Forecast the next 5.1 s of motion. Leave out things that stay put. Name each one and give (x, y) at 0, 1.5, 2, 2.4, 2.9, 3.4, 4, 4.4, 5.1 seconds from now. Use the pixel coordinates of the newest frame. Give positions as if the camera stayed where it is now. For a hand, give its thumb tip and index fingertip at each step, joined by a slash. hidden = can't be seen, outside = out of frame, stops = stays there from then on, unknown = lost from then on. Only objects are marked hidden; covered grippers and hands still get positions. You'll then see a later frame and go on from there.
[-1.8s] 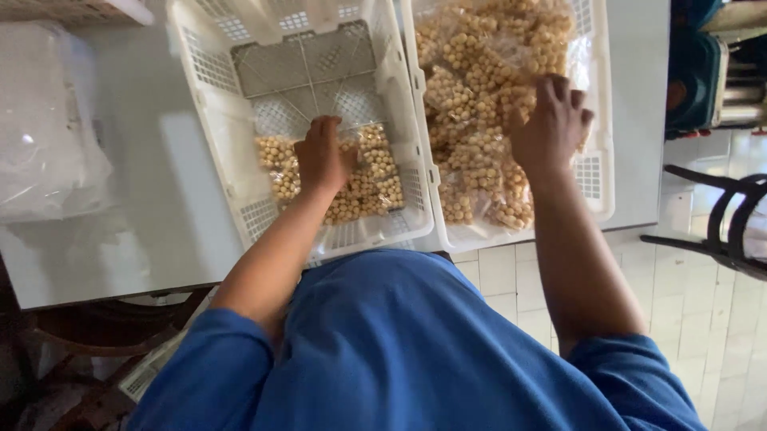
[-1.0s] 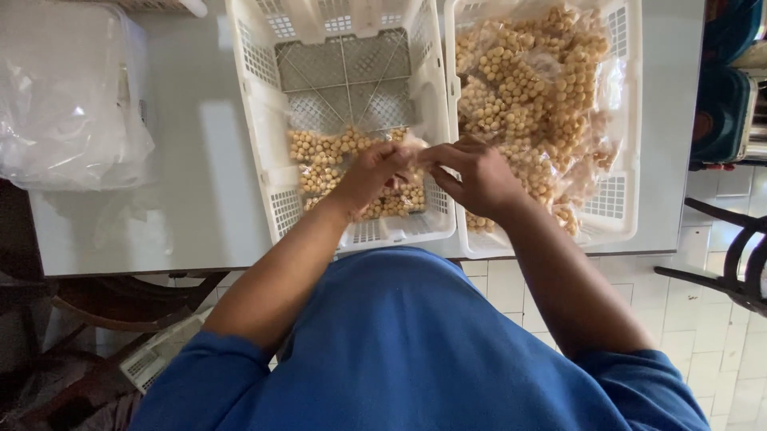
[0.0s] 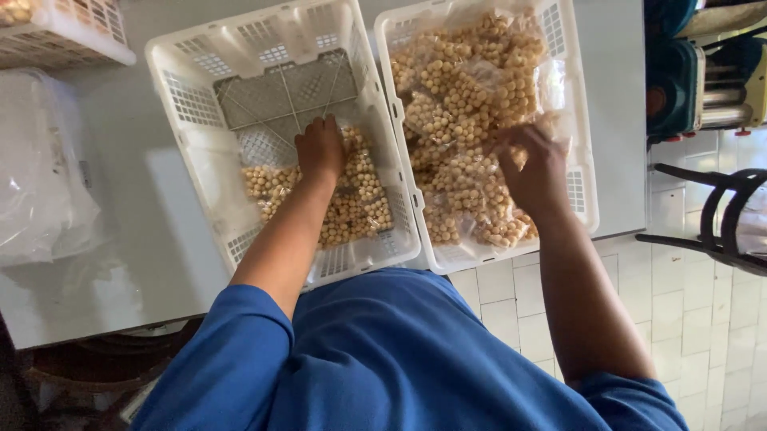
clear packet of round snacks: hidden (495, 93) (328, 167) (314, 146) (326, 150) stops
clear packet of round snacks: hidden hidden hidden hidden (498, 95) (484, 85) (351, 141) (279, 134) (293, 146)
left hand: (345, 140)/(332, 123) (328, 189)/(326, 180) (334, 173)/(326, 169) (315, 155)/(303, 155) (324, 170)/(320, 157) (322, 172)/(320, 161) (358, 170)/(350, 145) (282, 146)/(273, 148) (287, 163)/(280, 157)
right hand: (500, 147)/(499, 135) (504, 92)/(506, 86) (369, 185)/(350, 167) (430, 162)/(416, 140) (473, 114)/(483, 87) (467, 105)/(468, 95) (392, 139)/(371, 109) (385, 146)/(375, 120) (464, 137)/(461, 123)

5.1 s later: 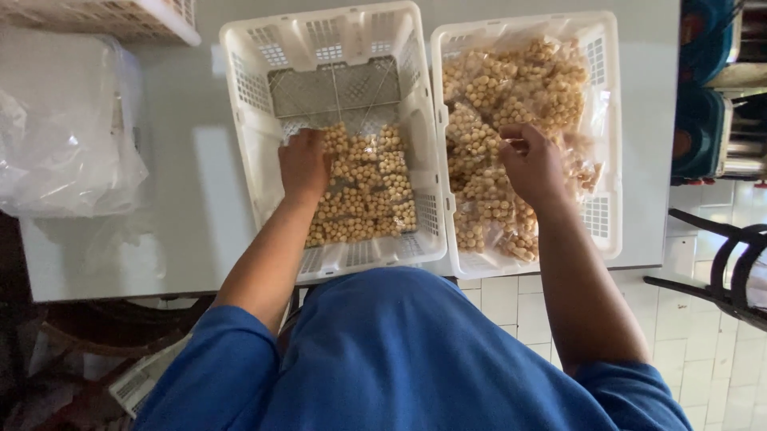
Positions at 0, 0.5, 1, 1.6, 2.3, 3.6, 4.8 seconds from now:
clear packet of round snacks: hidden hidden hidden (493, 103) (386, 119) (304, 134) (298, 136)
left hand: (327, 153)/(321, 147) (329, 171)/(332, 158) (331, 168)/(333, 154) (369, 169)/(369, 150) (377, 148)/(386, 135) (289, 135)/(277, 103) (297, 168)/(301, 156)
right hand: (502, 148)/(501, 134) (471, 141)/(473, 122) (456, 156)/(471, 139) (480, 127)/(475, 115) (386, 148)/(392, 138) (474, 140)/(471, 122) (470, 151)/(469, 131)

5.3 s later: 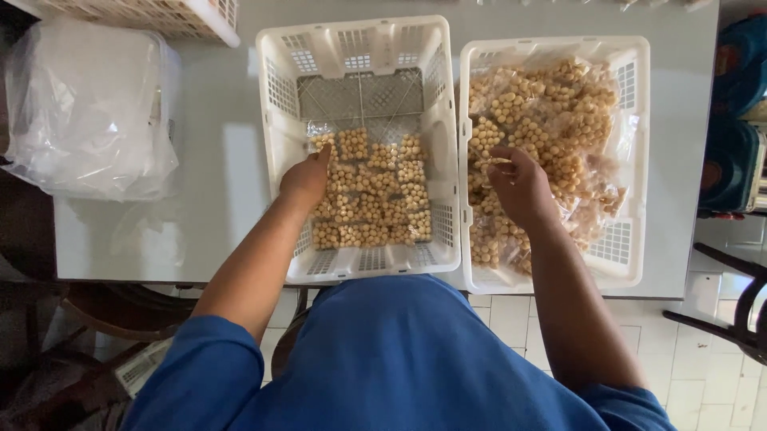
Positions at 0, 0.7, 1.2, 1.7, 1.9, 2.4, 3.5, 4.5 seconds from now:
clear packet of round snacks: hidden hidden hidden hidden hidden (487, 134) (482, 137) (403, 130)
left hand: (314, 181)/(326, 149) (328, 176)/(338, 160) (334, 168)/(341, 152) (334, 164)/(348, 150) (341, 163)/(356, 157) (370, 168)/(375, 159) (380, 167)/(397, 153) (392, 141)/(396, 139)
right hand: (493, 171)/(492, 152) (489, 170)/(489, 152) (489, 168)/(489, 151) (489, 169)/(489, 152) (491, 170)/(489, 152) (495, 171)/(494, 154) (471, 156)/(479, 142) (417, 146)/(415, 145)

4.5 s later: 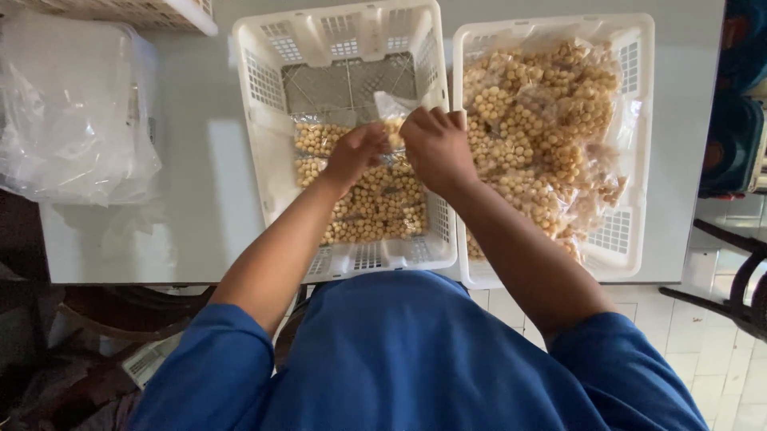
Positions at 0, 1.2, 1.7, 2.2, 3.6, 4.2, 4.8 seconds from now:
clear packet of round snacks: (394, 123) (372, 135) (378, 142) stops
clear packet of round snacks: hidden (506, 94) (495, 97) (500, 101) (399, 98) stops
clear packet of round snacks: hidden hidden hidden hidden hidden (549, 109) (439, 145)
left hand: (384, 136)/(387, 132) (383, 157)/(384, 149) (357, 161)/(340, 130) (398, 154)/(393, 133) (391, 127)/(392, 114) (374, 144)/(376, 117) (439, 153)/(452, 102)
right hand: (410, 141)/(408, 139) (474, 142)/(475, 137) (480, 136)/(476, 130) (526, 109)/(507, 116) (518, 130)/(517, 116) (533, 117)/(534, 114) (458, 128)/(447, 140)

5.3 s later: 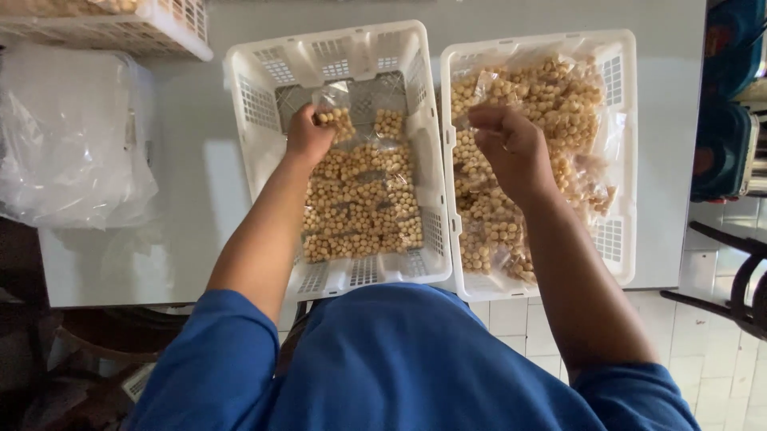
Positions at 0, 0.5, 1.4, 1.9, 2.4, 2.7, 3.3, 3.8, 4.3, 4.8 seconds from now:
clear packet of round snacks: (334, 117) (361, 117) stops
clear packet of round snacks: hidden hidden (536, 106) (428, 135) (329, 117) (347, 128) stops
clear packet of round snacks: hidden hidden hidden hidden hidden hidden (504, 91) (499, 93) (374, 192) (347, 201)
left hand: (338, 125)/(329, 116) (359, 145)/(363, 134) (379, 151)/(382, 124) (424, 134)/(439, 96) (327, 121)/(318, 117) (338, 127)/(325, 120) (357, 142)/(361, 120) (356, 160)/(350, 135) (391, 212)/(372, 203) (357, 217)/(359, 214)
right hand: (477, 129)/(471, 113) (520, 139)/(515, 122) (525, 105)/(524, 102) (443, 99)/(439, 100) (458, 115)/(456, 98) (494, 132)/(491, 115) (488, 129)/(495, 87) (497, 123)/(506, 111) (391, 194)/(396, 182) (365, 222)/(380, 203)

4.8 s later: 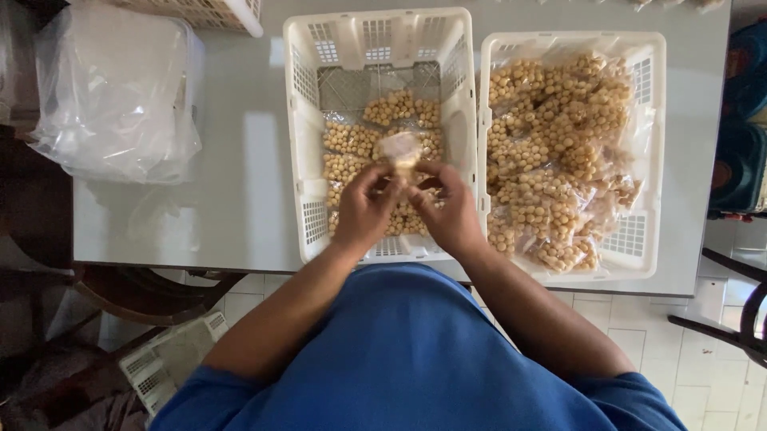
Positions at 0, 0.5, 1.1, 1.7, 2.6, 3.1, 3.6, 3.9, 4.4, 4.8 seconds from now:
clear packet of round snacks: (400, 153) (407, 165) (356, 96) (362, 101) stops
clear packet of round snacks: hidden hidden hidden (535, 82) (523, 106) (531, 100) (409, 118) (423, 131) (338, 99) (337, 95)
left hand: (402, 176)/(403, 176) (400, 172)/(393, 162) (348, 99)/(334, 78) (368, 119)/(375, 110) (439, 137)/(446, 114) (459, 148)/(462, 141) (426, 126)/(420, 148) (410, 145)/(398, 123) (336, 98)/(317, 65) (338, 104)/(337, 99)
right hand: (405, 186)/(419, 172) (408, 182)/(419, 159) (500, 134)/(495, 122) (516, 100)/(526, 78) (541, 102)/(548, 99) (555, 84)/(552, 91) (428, 156)/(425, 134) (406, 151)/(415, 162) (470, 132)/(465, 111) (500, 150)/(505, 135)

